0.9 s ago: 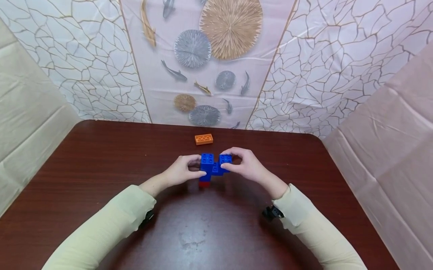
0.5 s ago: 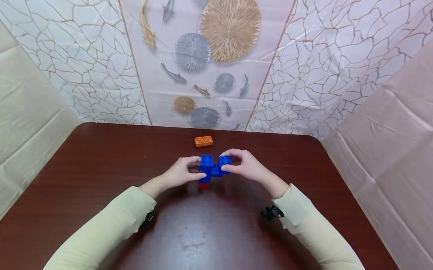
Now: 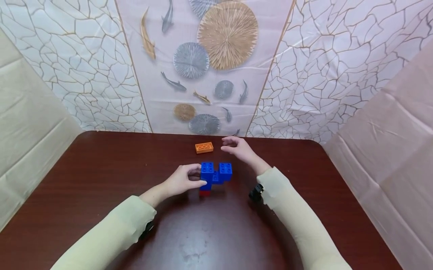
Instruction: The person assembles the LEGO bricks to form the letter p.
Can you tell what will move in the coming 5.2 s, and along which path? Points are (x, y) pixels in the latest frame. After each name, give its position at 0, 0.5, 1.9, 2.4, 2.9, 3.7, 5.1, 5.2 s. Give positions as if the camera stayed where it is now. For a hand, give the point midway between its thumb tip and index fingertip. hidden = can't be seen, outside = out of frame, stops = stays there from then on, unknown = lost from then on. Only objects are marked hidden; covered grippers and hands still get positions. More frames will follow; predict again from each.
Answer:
orange LEGO brick: (204, 148) (204, 148) (218, 141) (228, 142) (227, 141) (225, 144) (214, 163) (214, 163)
right hand: (226, 144) (215, 146) (225, 141) (229, 140) (230, 142) (228, 144) (214, 162) (213, 160)

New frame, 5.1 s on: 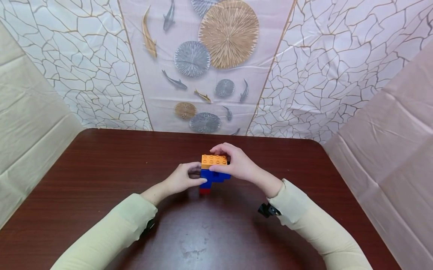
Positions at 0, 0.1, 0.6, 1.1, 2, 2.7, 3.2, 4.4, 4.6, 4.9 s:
orange LEGO brick: (214, 161) (215, 160) (214, 161) (214, 162) (214, 161) (214, 161) (215, 162) (221, 147) stops
blue and red LEGO assembly: (210, 177) (210, 177) (210, 177) (210, 177) (210, 177) (210, 177) (210, 177) (217, 170) stops
left hand: (213, 173) (213, 173) (213, 173) (213, 173) (213, 173) (213, 173) (212, 173) (216, 182) stops
right hand: (214, 160) (213, 158) (211, 161) (221, 160) (211, 161) (219, 160) (222, 161) (233, 148) (234, 145) (234, 145)

